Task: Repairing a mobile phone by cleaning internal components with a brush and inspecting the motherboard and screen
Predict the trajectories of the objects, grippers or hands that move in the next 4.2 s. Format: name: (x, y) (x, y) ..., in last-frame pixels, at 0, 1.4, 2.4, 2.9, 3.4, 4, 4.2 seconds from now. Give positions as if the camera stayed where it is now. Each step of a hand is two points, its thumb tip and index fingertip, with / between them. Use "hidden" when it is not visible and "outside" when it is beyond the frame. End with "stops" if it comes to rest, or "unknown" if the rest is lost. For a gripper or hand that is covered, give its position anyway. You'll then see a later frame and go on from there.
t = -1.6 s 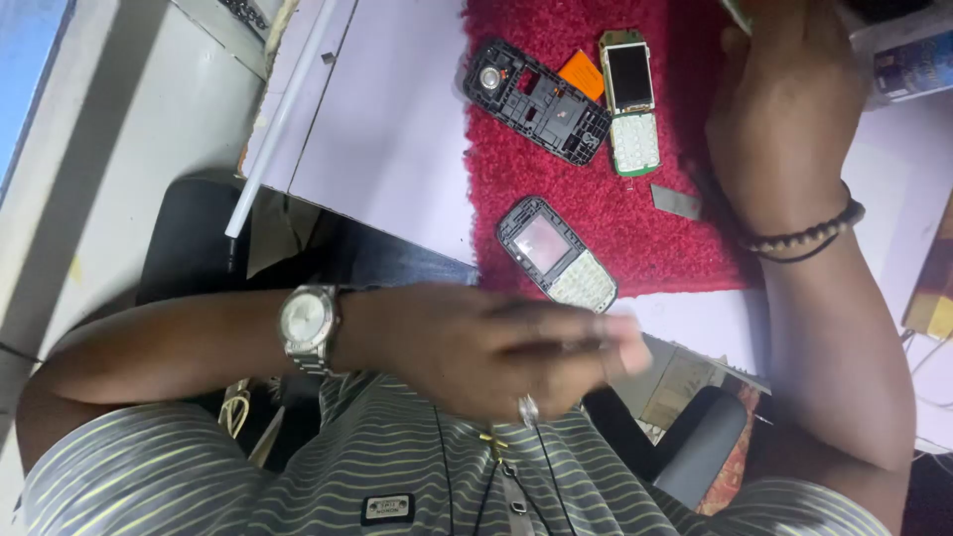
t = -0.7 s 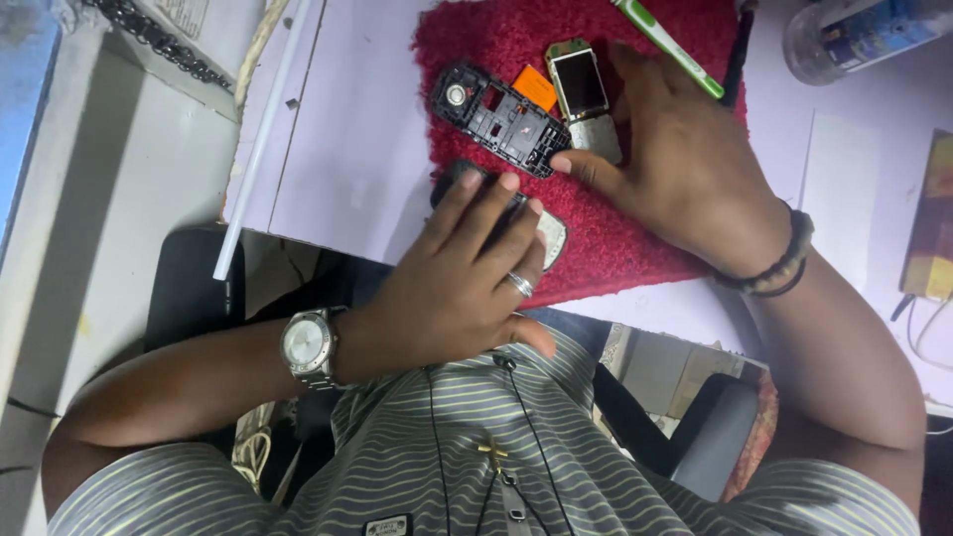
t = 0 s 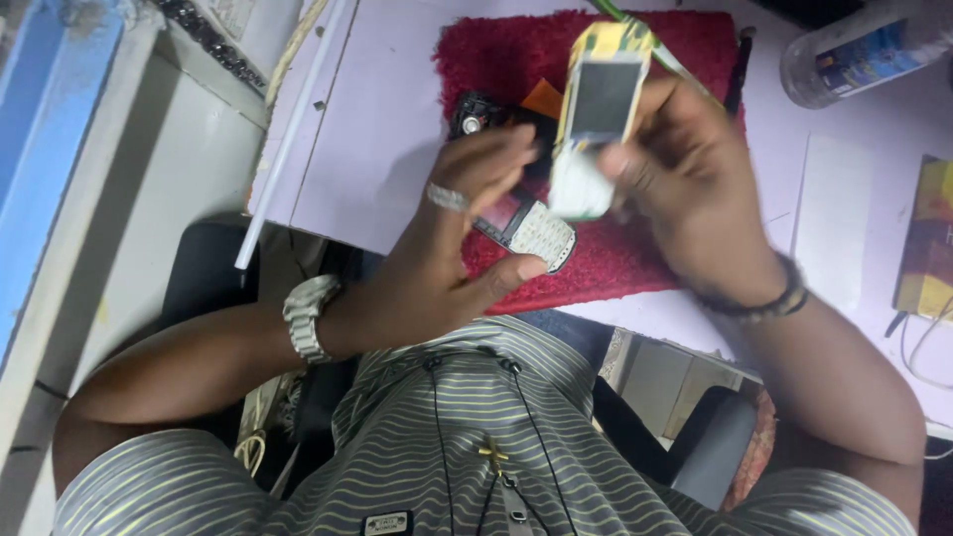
phone circuit board with screen: (599, 122) (519, 191) (516, 193) (518, 197) (512, 193) stops
green toothbrush: (666, 57) (587, 151) (695, 44) (591, 164) (591, 155) (633, 138) hidden
left hand: (539, 264)/(522, 142) (517, 210)/(522, 189) (517, 211)/(529, 210) (518, 219)/(535, 203) (519, 215)/(537, 201) (517, 213)/(536, 206) (517, 210)/(530, 199)
right hand: (603, 153)/(613, 131) (596, 144)/(606, 148) (762, 77)/(712, 79) (603, 158)/(604, 166) (618, 142)/(601, 164) (673, 148)/(651, 140) (749, 53)/(729, 60)

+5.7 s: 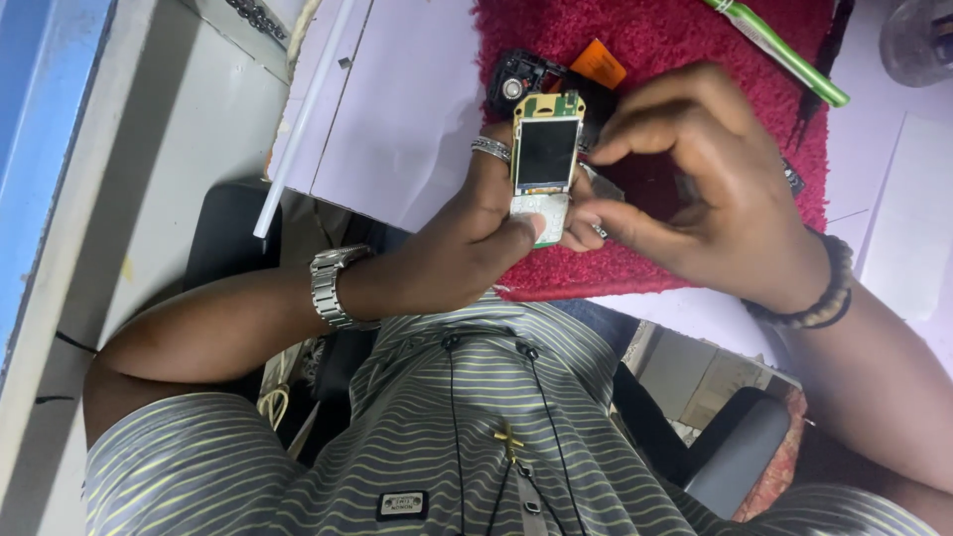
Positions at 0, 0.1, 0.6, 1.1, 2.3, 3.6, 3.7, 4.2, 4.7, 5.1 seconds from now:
phone circuit board with screen: (545, 168) (549, 172) (563, 183) (558, 181) (551, 177) (562, 173) (559, 173) (559, 178) stops
small flat metal blade: (701, 191) (701, 191) (701, 191) (701, 191) (701, 191) (701, 191) (701, 191) (660, 190) (615, 189) (589, 196)
left hand: (545, 218)/(561, 161) (543, 222)/(567, 175) (548, 232)/(573, 162) (554, 227)/(570, 154) (561, 216)/(564, 192) (569, 216)/(579, 181) (570, 215)/(592, 182) (564, 222)/(577, 199) (563, 226)/(574, 199) (566, 221)/(583, 162)
right hand: (586, 210)/(606, 151) (574, 203)/(607, 126) (561, 217)/(616, 137) (571, 251)/(623, 194) (642, 84)/(662, 107) (740, 184)/(764, 161) (713, 228)/(725, 175) (708, 220)/(712, 202) (634, 197)/(633, 205) (598, 203)/(582, 226)

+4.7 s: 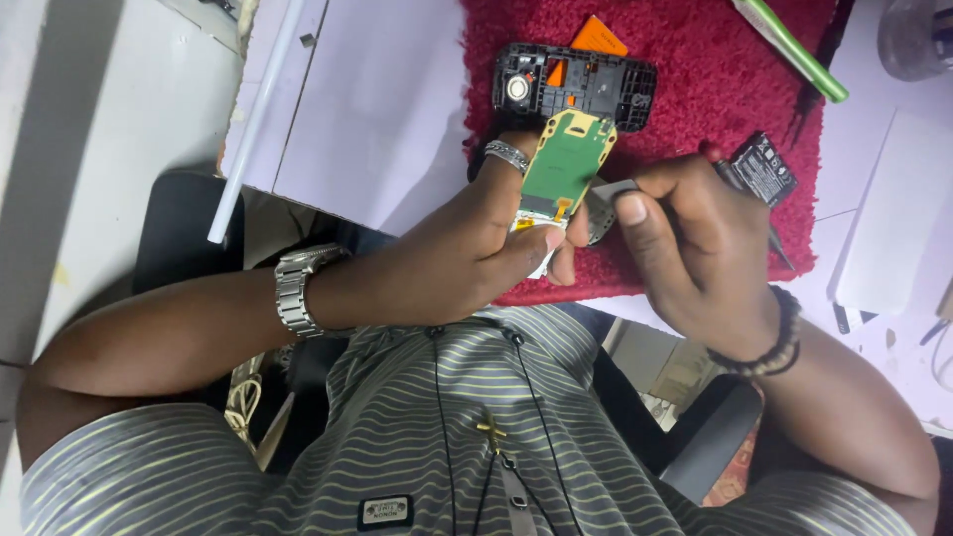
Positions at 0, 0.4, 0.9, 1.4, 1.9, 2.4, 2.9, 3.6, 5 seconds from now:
phone circuit board with screen: (558, 185) (560, 184) (561, 183) (564, 186) (567, 189) (565, 187) (567, 191) (542, 258) (379, 254)
green toothbrush: (777, 36) (777, 36) (777, 36) (777, 36) (777, 36) (777, 36) (777, 36) (777, 36) (751, 5)
small flat metal blade: (615, 191) (589, 200) (585, 198) (647, 151) (645, 158) (649, 151) (652, 128) (656, 99) (668, 101)
left hand: (561, 235)/(574, 205) (565, 229)/(583, 162) (558, 233)/(563, 209) (559, 239)/(585, 184) (556, 240)/(583, 187) (560, 238)/(589, 173) (560, 248)/(589, 181) (555, 285)/(569, 243) (390, 257)/(400, 257)
right hand: (635, 201)/(632, 207) (598, 208)/(578, 229) (595, 207)/(580, 232) (656, 165)/(652, 156) (648, 169)/(677, 120) (647, 165)/(681, 131) (635, 181)/(646, 181) (682, 98)/(678, 101) (750, 36)/outside

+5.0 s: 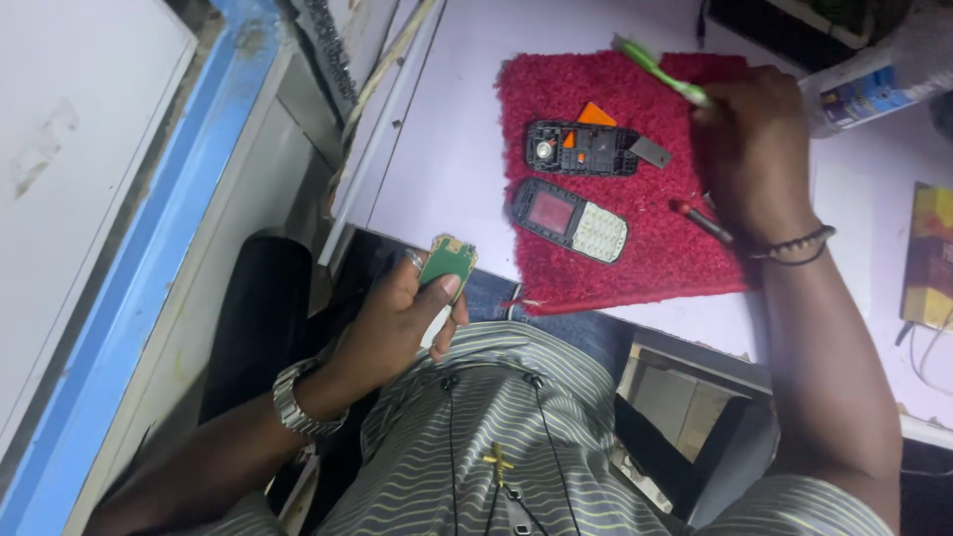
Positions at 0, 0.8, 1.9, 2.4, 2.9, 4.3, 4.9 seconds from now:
green toothbrush: (697, 95) (523, 168) (509, 133) (511, 111) stops
clear plastic bottle with blue label: (874, 86) (874, 86) (874, 86) (874, 86) (758, 110) (494, 130) (493, 131)
left hand: (454, 279)/(459, 282) (451, 277)/(463, 257) (446, 276)/(457, 259) (446, 278)/(458, 263) (446, 280)/(458, 257) (439, 278)/(451, 271) (440, 277)/(451, 271)
right hand: (700, 115)/(696, 91) (507, 104)/(559, 139) (488, 99)/(559, 105) unknown

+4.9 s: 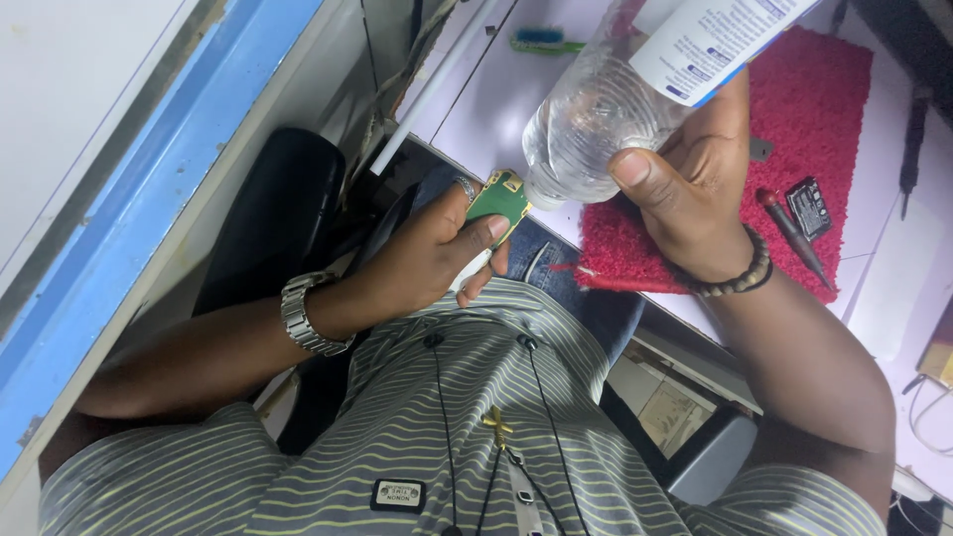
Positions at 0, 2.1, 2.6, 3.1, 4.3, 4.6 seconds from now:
green toothbrush: (569, 46) (621, 54) (643, 40) (597, 140) (599, 141) (631, 72)
clear plastic bottle with blue label: (670, 63) (917, 162) stops
right hand: (628, 161)/(681, 41) (638, 106)/(651, 42) (664, 67)/(628, 16) (560, 177)/(613, 135) (572, 156)/(605, 134) (603, 127)/(600, 116)

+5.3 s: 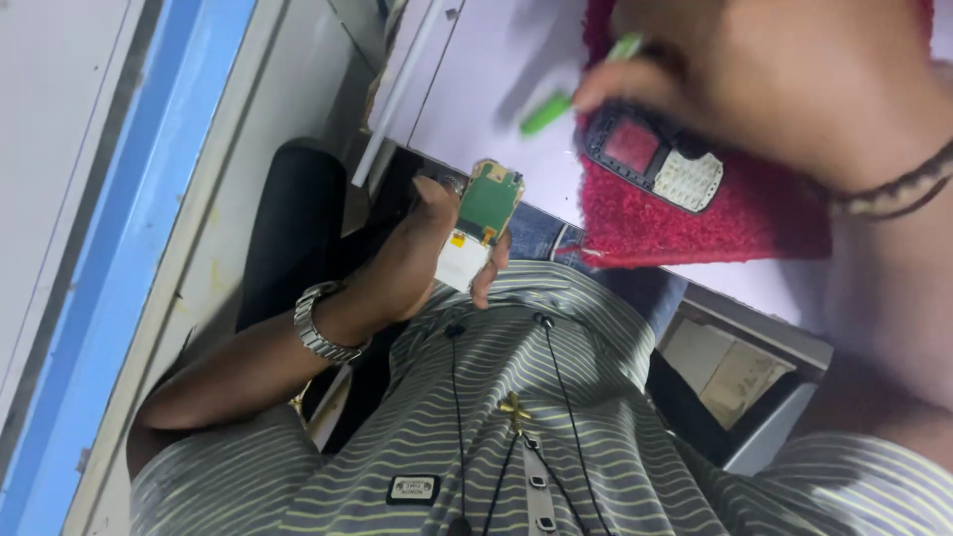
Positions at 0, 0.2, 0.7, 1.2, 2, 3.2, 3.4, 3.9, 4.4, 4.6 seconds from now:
phone circuit board with screen: (482, 219) (481, 223) (471, 221) (473, 220) (520, 237) (503, 217) (519, 233) (727, 193) (706, 132) (702, 148)
green toothbrush: (622, 51) (561, 142) (584, 117) (621, 44) (580, 183) (646, 97) (683, 107) (929, 182) (935, 101) (926, 105)
left hand: (437, 187)/(502, 249) (434, 197)/(506, 252) (420, 202)/(500, 271) (429, 207)/(500, 238) (521, 260)/(538, 226) (504, 245)/(506, 239) (514, 268)/(540, 204) (739, 229)/(721, 145) (684, 175)/(690, 82) (678, 192)/(686, 107)
right hand: (567, 124)/(631, 86) (527, 186)/(583, 140) (559, 140)/(597, 108) (601, 66)/(663, 69) (549, 204)/(589, 178) (599, 127)/(657, 73) (606, 160)/(652, 89) (758, 151)/(773, 138) (794, 115)/(771, 112) (786, 129)/(764, 124)

